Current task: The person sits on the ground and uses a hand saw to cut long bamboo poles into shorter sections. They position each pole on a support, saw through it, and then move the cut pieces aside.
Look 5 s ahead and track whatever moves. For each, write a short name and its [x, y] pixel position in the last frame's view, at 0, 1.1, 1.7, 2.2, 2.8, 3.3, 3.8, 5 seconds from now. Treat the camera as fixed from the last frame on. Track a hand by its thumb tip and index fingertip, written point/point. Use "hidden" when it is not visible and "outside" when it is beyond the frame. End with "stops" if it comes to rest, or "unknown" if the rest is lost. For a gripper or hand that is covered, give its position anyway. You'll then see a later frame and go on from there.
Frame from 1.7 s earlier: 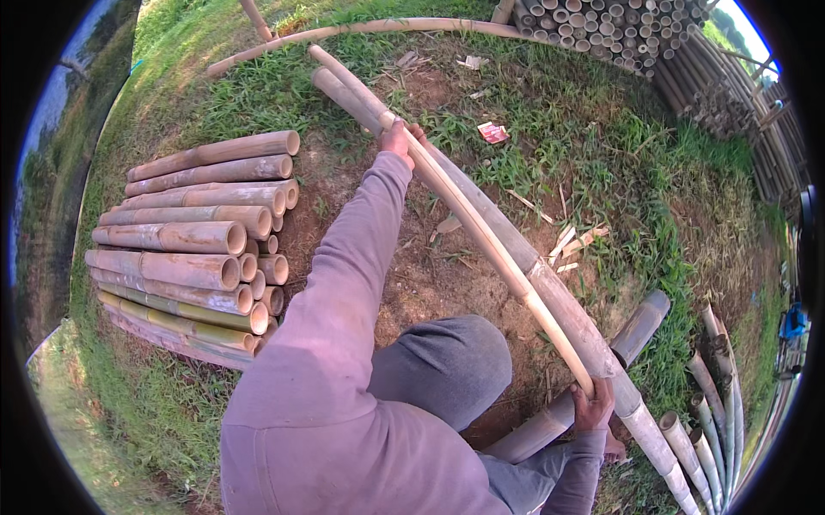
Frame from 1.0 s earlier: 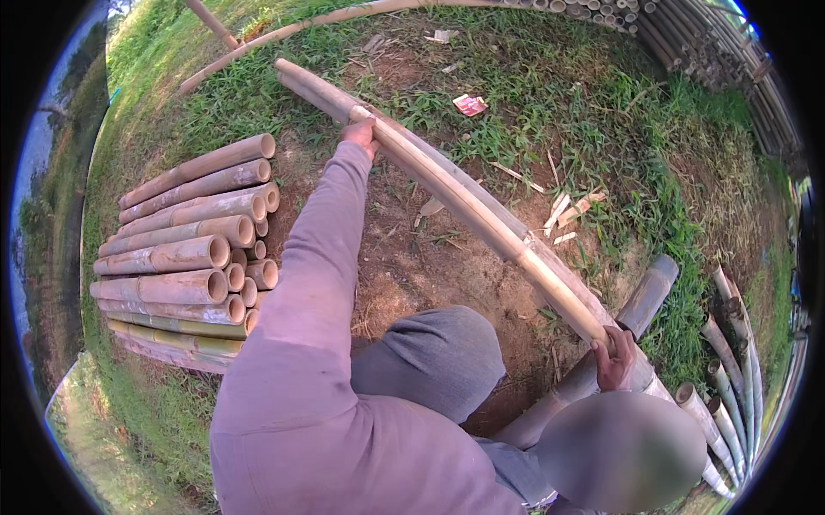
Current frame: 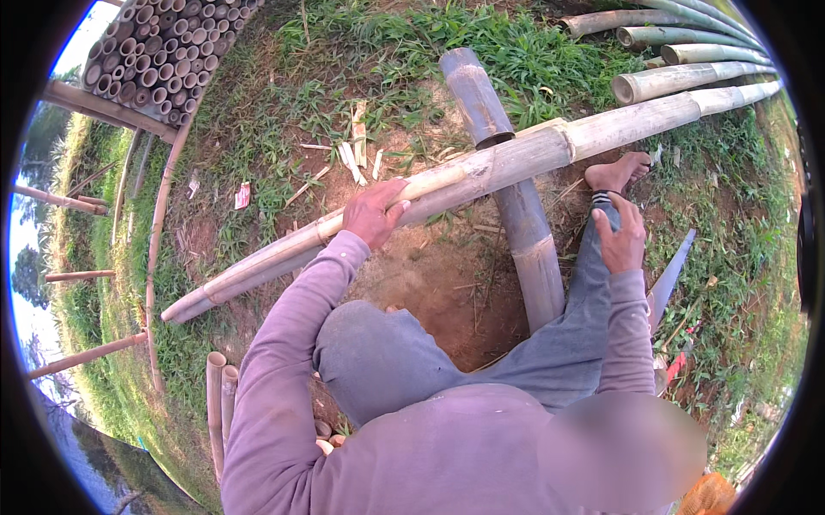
thin split bamboo strip: [329, 227] [329, 227] [322, 233] [323, 232] [324, 248] [255, 316] stops
long thick bamboo pole: [483, 174] [483, 174] [483, 174] [483, 174] [483, 174] [477, 157] [487, 157] [495, 162]
hand saw with orange handle: [665, 286] [693, 285] [502, 250] [496, 251] [488, 233] [479, 232] [503, 285] [471, 221]
left hand: [403, 205]/[404, 182] [402, 199]/[397, 176] [407, 194]/[403, 173] [407, 194]/[404, 172] [413, 217]/[410, 191] [378, 252]/[367, 210] [350, 243]/[338, 201] [353, 245]/[341, 203]
right hand: [596, 211]/[611, 193] [663, 314]/[665, 312] [501, 291]/[523, 260] [512, 303]/[527, 273] [512, 275]/[525, 244] [504, 265]/[521, 238] [525, 333]/[540, 304] [504, 282]/[519, 255]

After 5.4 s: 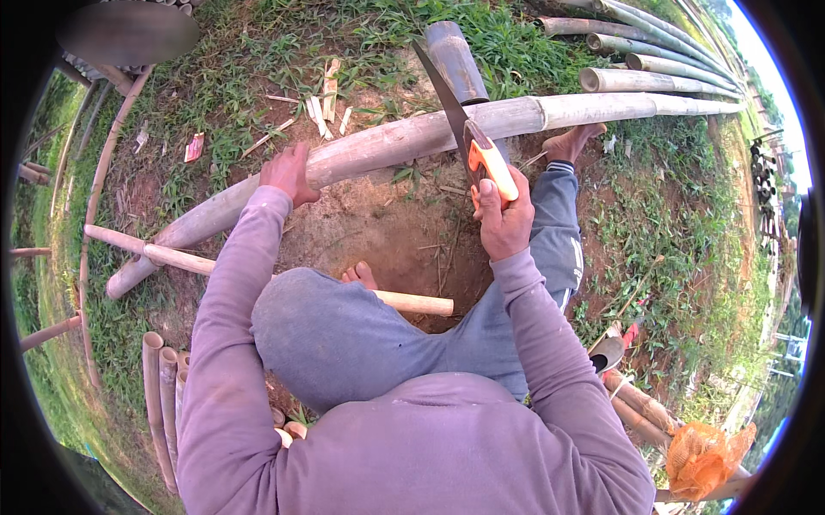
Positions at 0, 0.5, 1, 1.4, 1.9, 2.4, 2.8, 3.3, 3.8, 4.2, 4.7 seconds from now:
hand saw with orange handle: [465, 133] [482, 183] [495, 199] [505, 231] [500, 228] [491, 215] [465, 136] [464, 133] [464, 131] [472, 139] [473, 145]
right hand: [484, 180]/[499, 162] [510, 236]/[518, 228] [523, 249]/[528, 242] [533, 295]/[538, 284] [521, 287]/[527, 276] [515, 271]/[522, 263] [486, 193]/[496, 190] [480, 181]/[490, 179] [480, 176]/[489, 177] [500, 182]/[508, 183] [495, 195]/[503, 194]

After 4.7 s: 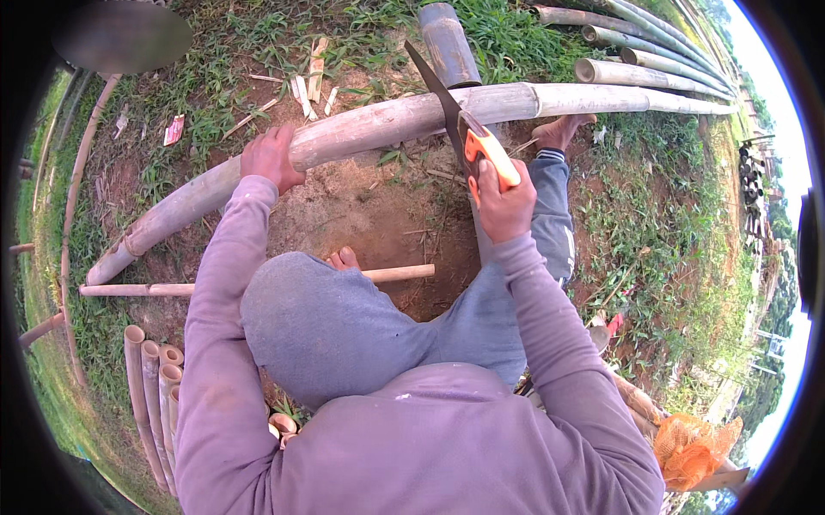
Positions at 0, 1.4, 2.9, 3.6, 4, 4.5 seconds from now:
hand saw with orange handle: [459, 124] [466, 96] [473, 90] [515, 180] [502, 122] [499, 111]
right hand: [482, 175]/[491, 174] [470, 130]/[477, 136] [455, 142]/[465, 145] [498, 271]/[508, 261] [473, 204]/[484, 199] [472, 198]/[483, 193]

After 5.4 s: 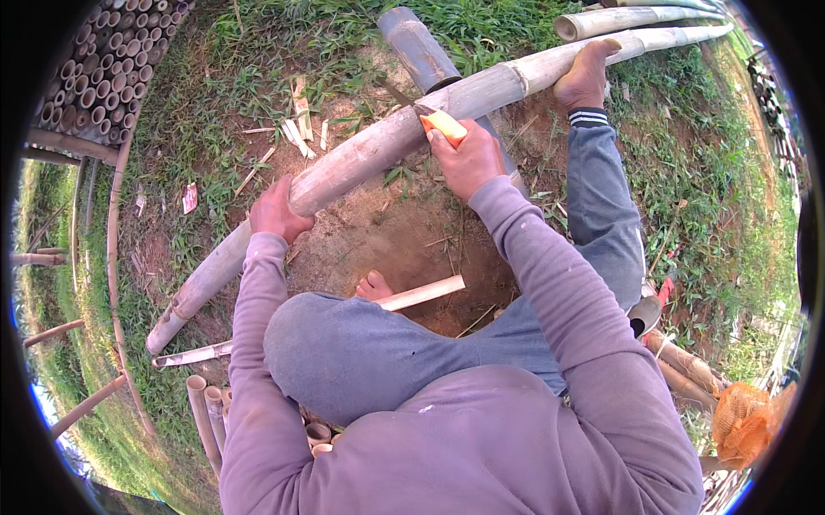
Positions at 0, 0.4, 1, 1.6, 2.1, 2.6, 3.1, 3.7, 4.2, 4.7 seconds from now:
long thick bamboo pole: [418, 121] [419, 121] [420, 116] [536, 74] stops
short thick bamboo section: hidden hidden hidden [296, 213] [242, 318] [235, 321] outside outside [328, 508] [341, 501]
hand saw with orange handle: [420, 112] [435, 141] [424, 119] [432, 182] [466, 273] stops
left hand: [306, 221]/[287, 182] [306, 222]/[287, 182] [305, 220]/[287, 180] [297, 243]/[279, 202] [271, 291]/[238, 295] [224, 313]/[233, 299] [239, 488]/[238, 473] outside [314, 506]/outside [333, 495]/[366, 511]
right hand: [440, 150]/[456, 150] [458, 179]/[473, 175] [442, 160]/[459, 161] [452, 242]/[465, 220] [440, 189]/[439, 181] [435, 118]/[422, 124] [208, 251]/[225, 244] [381, 138]/[379, 122] [437, 204]/[432, 194] [447, 224]/[445, 215]

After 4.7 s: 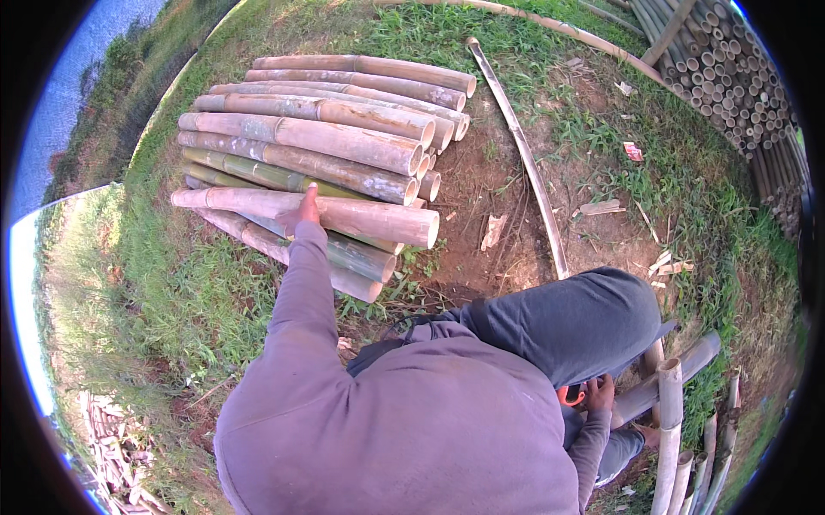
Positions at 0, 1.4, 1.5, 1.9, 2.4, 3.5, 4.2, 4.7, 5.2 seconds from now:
thin split bamboo strip: [531, 165] [531, 165] [531, 165] [531, 165] [531, 165] [531, 165] [531, 165] [531, 165] [577, 238]
long thick bamboo pole: [669, 444] [669, 444] [669, 444] [669, 444] [669, 444] [666, 493] [654, 406] [623, 341] [617, 339]
short thick bamboo section: [316, 210] [310, 271] [306, 256] [283, 231] [269, 229] stops
hand saw with orange handle: [586, 385] [586, 385] [586, 385] [603, 374] [623, 359] [588, 361] [614, 360] stops
left hand: [309, 197]/[272, 226] [312, 238]/[297, 250] [303, 223]/[285, 235] [294, 222]/[256, 239] [396, 184]/[388, 177] [651, 434]/[679, 424] [627, 238]/[669, 239] [544, 172]/[564, 150] [529, 252]/[538, 243]
right hand: [590, 374]/[593, 372] [460, 317]/[451, 272] [456, 312]/[448, 268] [548, 338]/[569, 311] [611, 367]/[606, 366] [570, 375]/[566, 374] [657, 444]/[650, 425] [677, 322]/[661, 308] [612, 319]/[605, 321]

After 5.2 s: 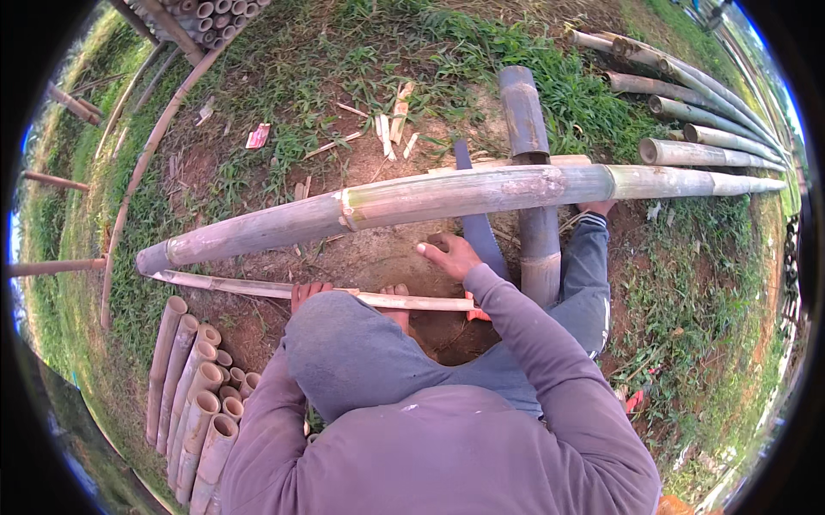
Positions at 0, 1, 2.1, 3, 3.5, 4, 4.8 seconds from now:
thin split bamboo strip: [309, 294] [250, 245] [403, 205] [441, 208] [451, 204] [445, 207] [444, 211]
hand saw with orange handle: [477, 234] [477, 234] [477, 234] [615, 365] [591, 250] [587, 250] [589, 237]
left hand: [335, 300]/[330, 286] [399, 244]/[401, 218] [446, 205]/[451, 181] [434, 196]/[436, 174] [437, 196]/[440, 175] [437, 198]/[440, 176] [418, 212]/[431, 188]
right hand: [425, 253]/[434, 242] [541, 231]/[535, 205] [497, 270]/[501, 253] [622, 407]/[631, 390] [598, 305]/[614, 286] [597, 303]/[612, 284] [595, 287]/[611, 269]

